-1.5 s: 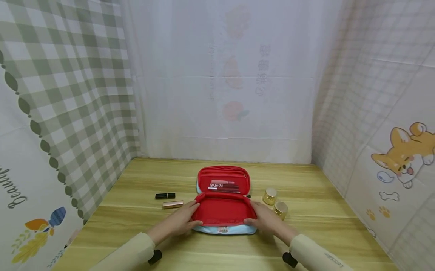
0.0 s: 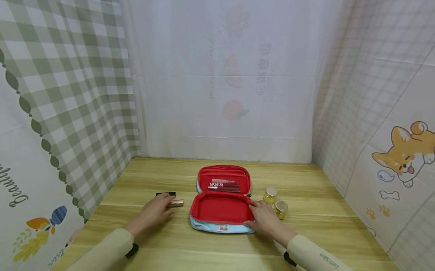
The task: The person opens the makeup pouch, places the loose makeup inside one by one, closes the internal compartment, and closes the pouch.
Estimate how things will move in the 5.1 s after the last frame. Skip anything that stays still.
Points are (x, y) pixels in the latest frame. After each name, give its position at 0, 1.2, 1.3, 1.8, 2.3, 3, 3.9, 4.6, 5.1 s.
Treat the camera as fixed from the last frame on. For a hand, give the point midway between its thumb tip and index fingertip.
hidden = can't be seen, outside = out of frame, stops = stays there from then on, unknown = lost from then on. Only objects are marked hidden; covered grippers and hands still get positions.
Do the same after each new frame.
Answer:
rose gold lipstick: (173, 203) (174, 203) (174, 203) (175, 202) (182, 194) (205, 193) (216, 199) stops
left hand: (178, 206) (174, 208) (175, 208) (176, 206) (184, 198) (206, 197) (218, 203) (217, 200) (211, 195)

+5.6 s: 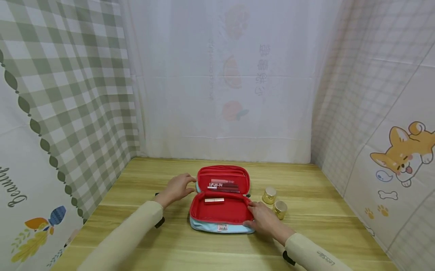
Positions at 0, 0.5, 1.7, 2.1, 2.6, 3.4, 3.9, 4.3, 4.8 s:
black lipstick: (157, 194) (157, 194) (166, 194) (166, 193) (168, 192) (180, 187) (187, 188) (194, 190) (205, 194)
left hand: (199, 188) (182, 184) (167, 195) (166, 198) (169, 196) (181, 191) (189, 192) (196, 194) (207, 198)

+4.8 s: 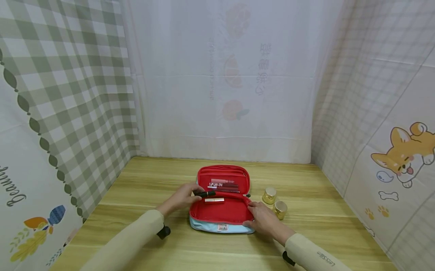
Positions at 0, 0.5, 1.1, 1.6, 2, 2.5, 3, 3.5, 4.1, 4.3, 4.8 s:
black lipstick: (205, 194) (214, 201) stops
left hand: (207, 198) (214, 205) (216, 206) (213, 205) (210, 204) (207, 213) (204, 219) (203, 220) (202, 223) stops
right hand: (251, 218) (251, 218) (251, 218) (251, 218) (250, 218) (251, 215) (267, 201) (281, 206) (284, 214) (284, 213) (279, 210)

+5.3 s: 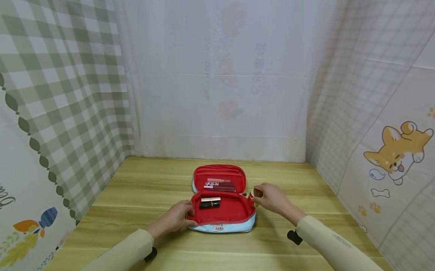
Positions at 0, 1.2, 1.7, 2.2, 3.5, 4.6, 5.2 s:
small gold jar: (256, 196) (227, 200) stops
right hand: (260, 201) (230, 205) (231, 202) (240, 190) (270, 198) (270, 197) (262, 195)

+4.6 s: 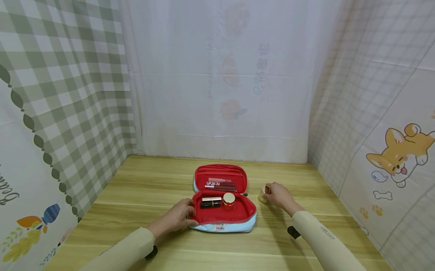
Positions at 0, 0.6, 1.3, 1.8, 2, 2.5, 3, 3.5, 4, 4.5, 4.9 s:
small gold jar: (264, 194) (259, 191) (248, 195) (241, 203) (240, 206) stops
right hand: (271, 198) (263, 195) (251, 200) (245, 210) (244, 212) (240, 208) (245, 199) (252, 191) (255, 183) (250, 183) (251, 182)

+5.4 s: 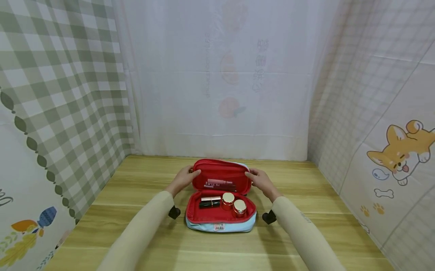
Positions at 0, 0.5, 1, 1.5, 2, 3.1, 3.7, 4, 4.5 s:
left hand: (203, 171) (203, 169) (203, 169) (204, 168) (222, 166) (244, 179) stops

